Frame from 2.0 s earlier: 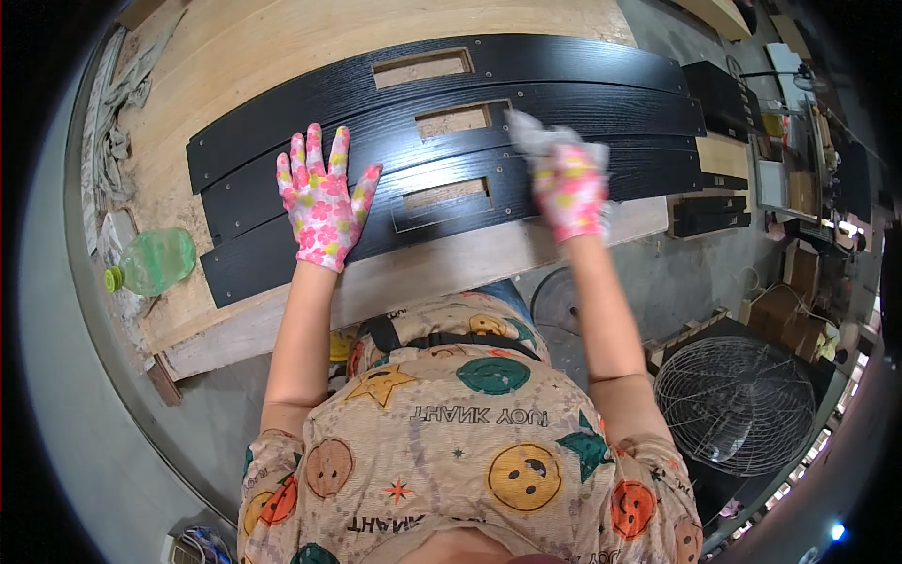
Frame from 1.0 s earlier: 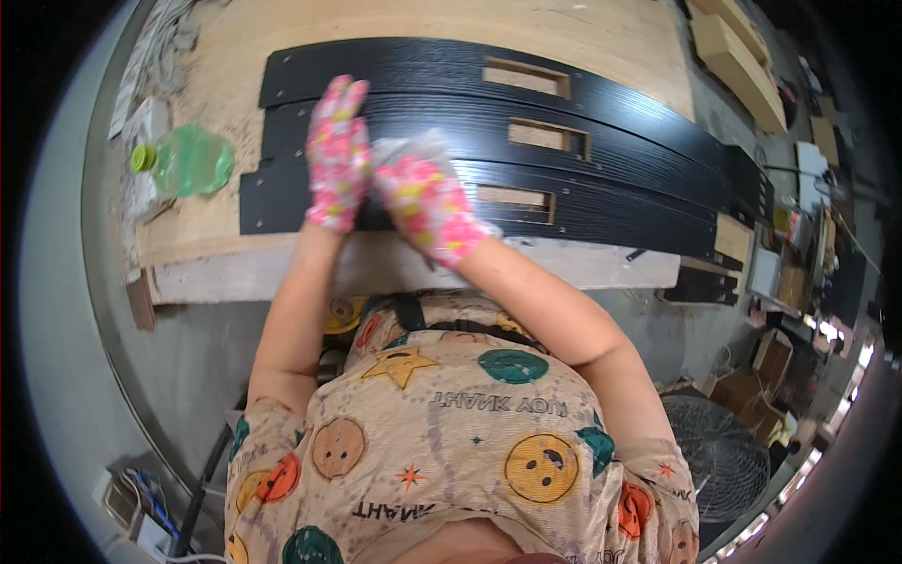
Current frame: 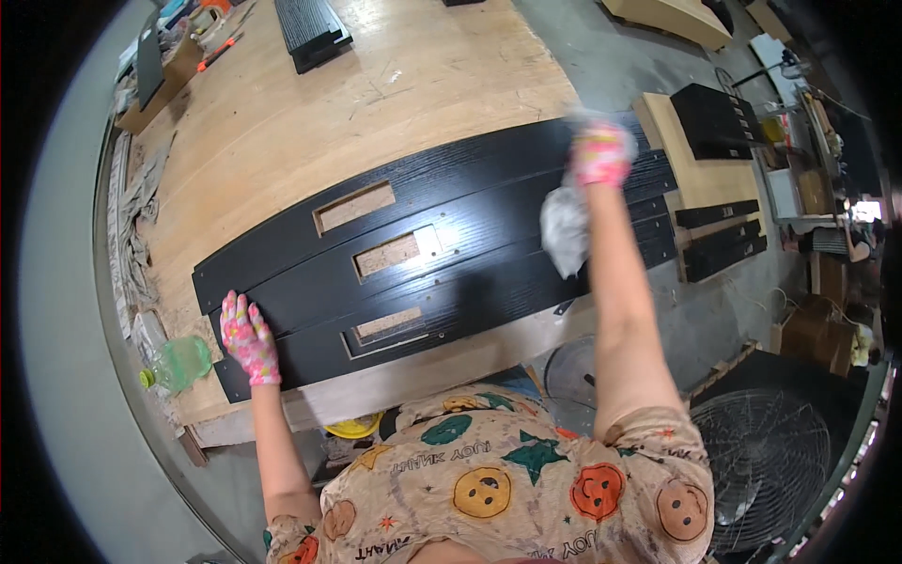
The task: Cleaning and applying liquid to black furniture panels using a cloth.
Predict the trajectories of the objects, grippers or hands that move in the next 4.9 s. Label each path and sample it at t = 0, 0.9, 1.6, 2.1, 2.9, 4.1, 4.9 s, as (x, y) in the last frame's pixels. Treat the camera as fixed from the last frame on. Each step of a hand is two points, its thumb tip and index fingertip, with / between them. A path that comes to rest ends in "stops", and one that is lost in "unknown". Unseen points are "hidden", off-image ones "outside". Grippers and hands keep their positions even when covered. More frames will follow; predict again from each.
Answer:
grey cleaning cloth: (571, 204) (524, 182) (489, 219) (455, 264) (641, 220) (534, 245) (409, 368)
left hand: (252, 307)/(242, 294) (300, 240)/(279, 219) (304, 242)/(281, 222) (296, 241)/(276, 222) (367, 298)/(346, 263) (368, 293)/(345, 258) (229, 398)/(220, 393)
right hand: (578, 133)/(578, 139) (518, 126)/(515, 126) (481, 140)/(477, 140) (443, 220)/(425, 212) (598, 196)/(590, 215) (572, 216)/(569, 219) (562, 224)/(559, 201)

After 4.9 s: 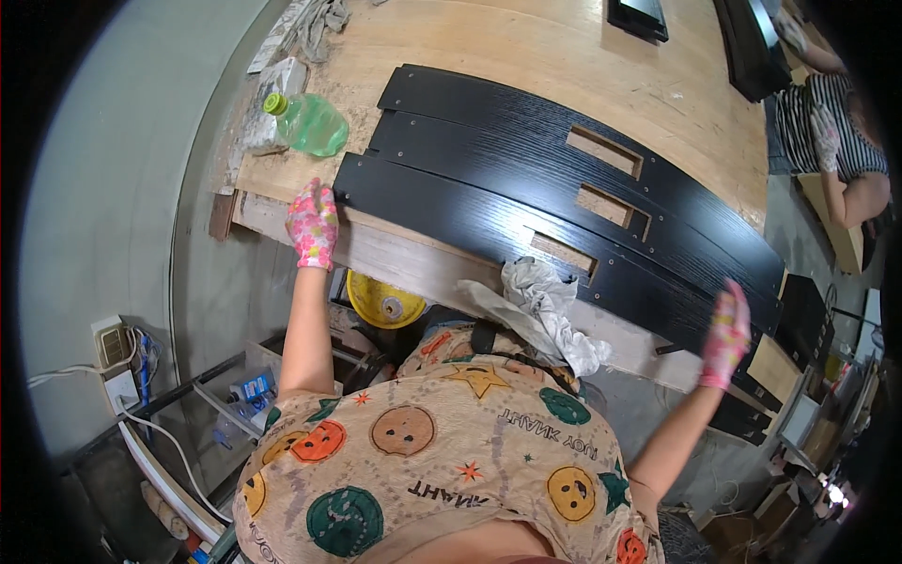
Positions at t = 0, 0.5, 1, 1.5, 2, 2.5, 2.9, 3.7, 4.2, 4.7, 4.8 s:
black panel with rectangular cutout: (557, 254) (555, 263) (578, 256) (609, 271) (609, 271) (609, 271) (609, 271) (609, 271) (609, 271) (552, 250) (557, 250)
black panel with rectangular cutout: (609, 211) (609, 211) (609, 211) (602, 215) (581, 211) (563, 215) (563, 215) (563, 215) (578, 195) stops
left hand: (325, 188)/(317, 178) (344, 184)/(327, 183) (343, 130)/(324, 137) (385, 135)/(366, 132) (359, 89)/(325, 102) (399, 84)/(369, 82) (394, 80)/(366, 79) (560, 129)/(555, 103) (557, 129)/(552, 95) (467, 124)/(461, 92) (467, 123)/(460, 91)
right hand: (718, 302)/(724, 287) (750, 368)/(743, 374) (764, 343)/(768, 351) (766, 321)/(776, 327) (775, 319)/(775, 327) (773, 279)/(771, 286) (784, 276)/(783, 284) (687, 338)/(675, 340) (755, 327)/(752, 321) (762, 304)/(772, 310) (762, 303)/(776, 308)

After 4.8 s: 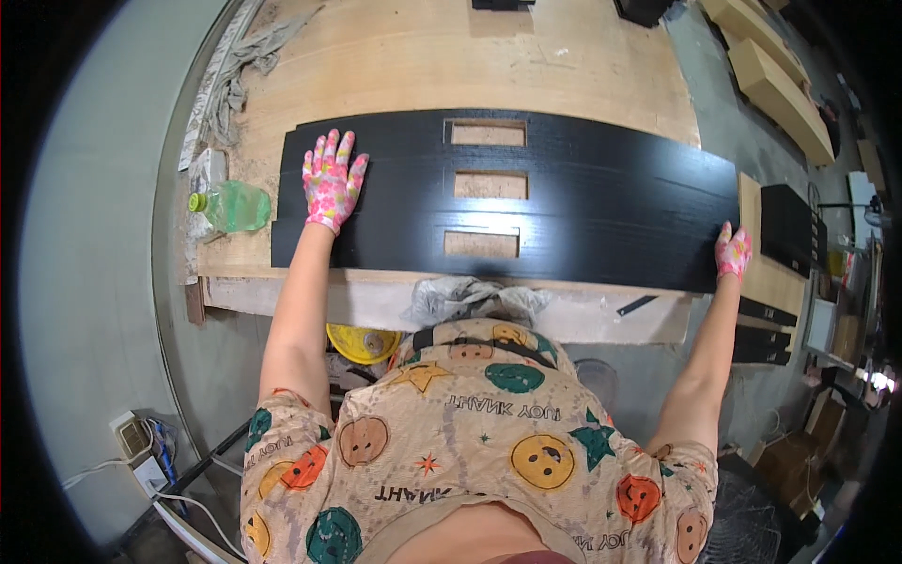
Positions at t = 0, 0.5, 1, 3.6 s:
grey cleaning cloth: (476, 300) (494, 295) (598, 195) (747, 251)
black panel with rectangular cutout: (488, 133) (488, 133) (488, 133) (511, 140)
left hand: (358, 162)/(342, 136) (446, 166)/(440, 136) (488, 119)/(465, 96) (486, 115)/(482, 111)
right hand: (721, 215)/(738, 213) (564, 300)/(550, 285) (554, 223)/(586, 190) (732, 253)/(742, 256)

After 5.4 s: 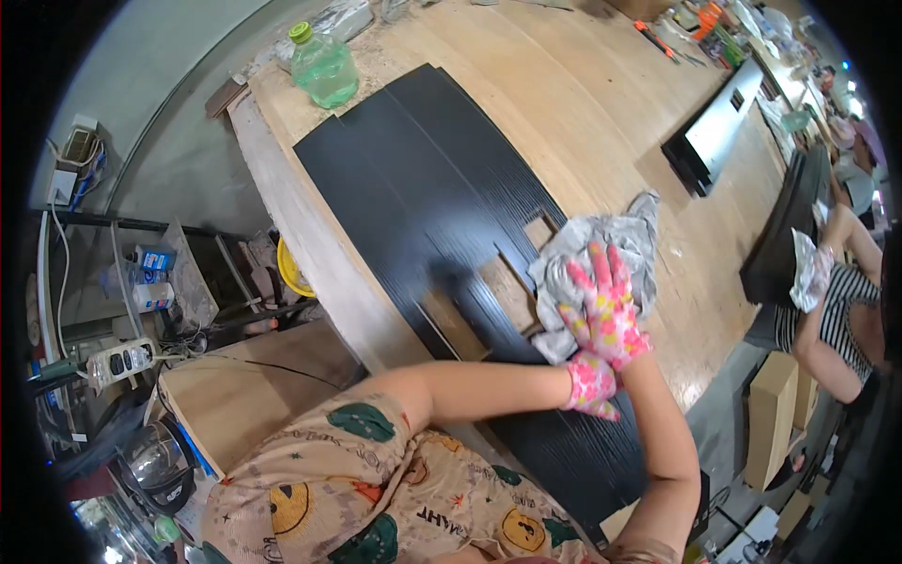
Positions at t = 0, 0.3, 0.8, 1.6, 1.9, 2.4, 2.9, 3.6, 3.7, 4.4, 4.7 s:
grey cleaning cloth: (599, 268) (502, 138) (562, 203) (459, 116) (530, 238) (454, 138) (494, 160) (488, 163) (486, 161) (492, 166) (394, 163)
black panel with rectangular cutout: (510, 293) (510, 293) (510, 293) (510, 293) (510, 293) (500, 250) (489, 241) (469, 246) stops
black panel with rectangular cutout: (552, 243) (564, 282) (555, 249) stops
green plastic bottle: (324, 68) (324, 68) (324, 68) (324, 68) (324, 68) (324, 68) (316, 79) (312, 47) (306, 50) (282, 57) (282, 57)
left hand: (611, 419)/(635, 370) (628, 422)/(656, 372) (636, 405)/(659, 357) (631, 410)/(644, 383) (641, 411)/(649, 388) (639, 413)/(635, 399) (274, 141)/(261, 127) (301, 40)/(293, 33) (294, 35)/(288, 29) (476, 289)/(484, 262) (538, 302)/(550, 260)
right hand: (563, 307)/(569, 259) (463, 169)/(453, 142) (540, 240)/(525, 205) (424, 123)/(419, 93) (497, 282)/(463, 238) (420, 158)/(403, 134) (436, 178)/(420, 151) (438, 182)/(427, 153) (440, 186)/(429, 156) (492, 176)/(489, 140) (397, 232)/(364, 188)

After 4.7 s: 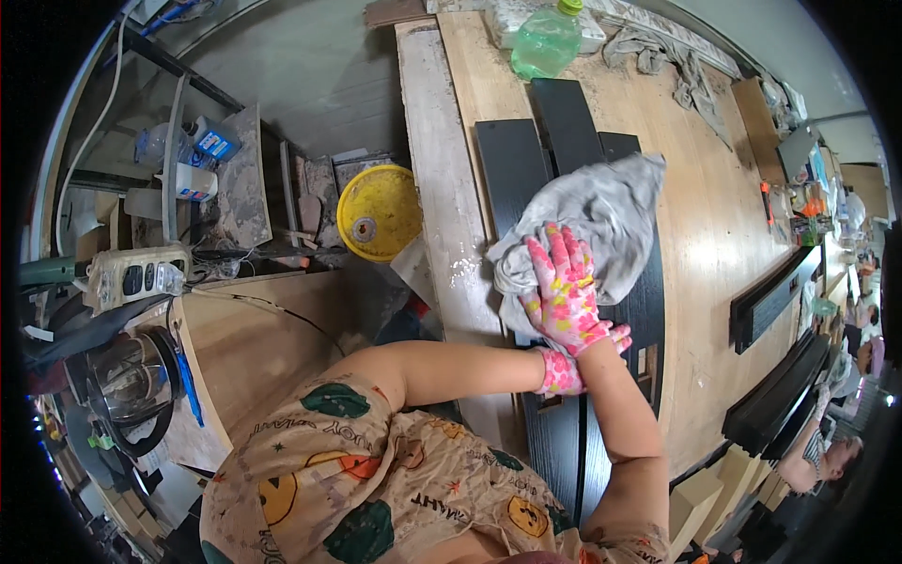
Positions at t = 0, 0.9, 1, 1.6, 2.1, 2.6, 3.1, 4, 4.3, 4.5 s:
grey cleaning cloth: (585, 233) (568, 172) (592, 263) (451, 203) (563, 235) (578, 172) (568, 185) (563, 231) (571, 187) (554, 293)
left hand: (608, 387)/(631, 361) (626, 389)/(641, 376) (620, 379)/(635, 355) (627, 397)/(641, 380) (604, 404)/(627, 379) (591, 407)/(604, 397) (584, 423)/(590, 420) (587, 414)/(590, 412) (584, 414)/(596, 410) (595, 416)/(609, 411)
right hand: (548, 288)/(549, 236) (551, 222)/(550, 173) (577, 347)/(563, 300) (452, 251)/(436, 209) (618, 264)/(616, 218) (576, 183)/(582, 141) (580, 205)/(588, 163) (577, 230)/(579, 189) (580, 196)/(583, 157) (570, 302)/(569, 254)

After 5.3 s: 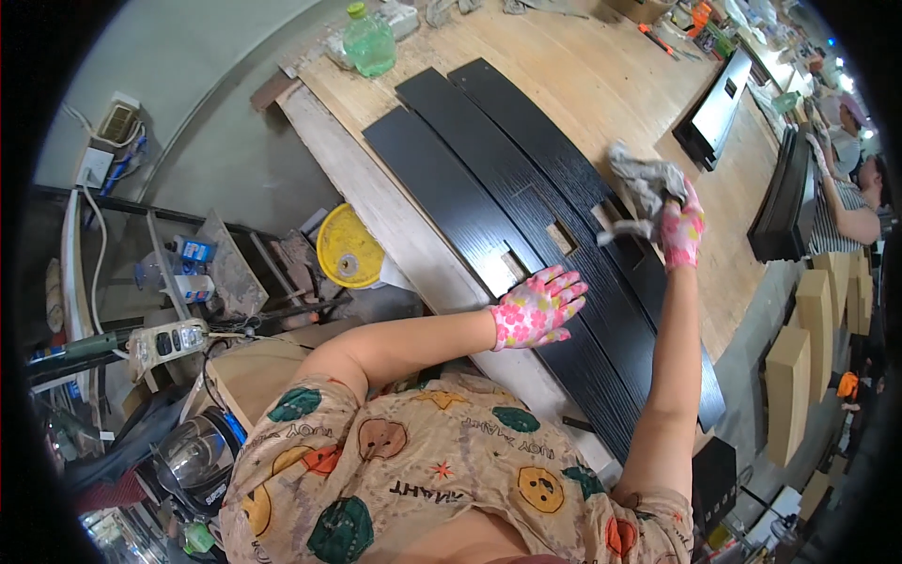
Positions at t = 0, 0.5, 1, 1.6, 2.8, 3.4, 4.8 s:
grey cleaning cloth: (645, 190) (553, 121) (577, 147) (533, 137) (483, 95) (557, 173) (666, 362)
left hand: (566, 332)/(579, 296) (603, 278)/(605, 239) (600, 278)/(598, 251) (456, 128)/(451, 110) (476, 188)/(479, 170) (448, 130)/(447, 124) (489, 135)/(491, 107)
right hand: (667, 196)/(672, 170) (527, 149)/(514, 114) (569, 183)/(549, 152) (503, 173)/(484, 161) (454, 127)/(438, 114) (514, 177)/(501, 161) (657, 331)/(670, 319)

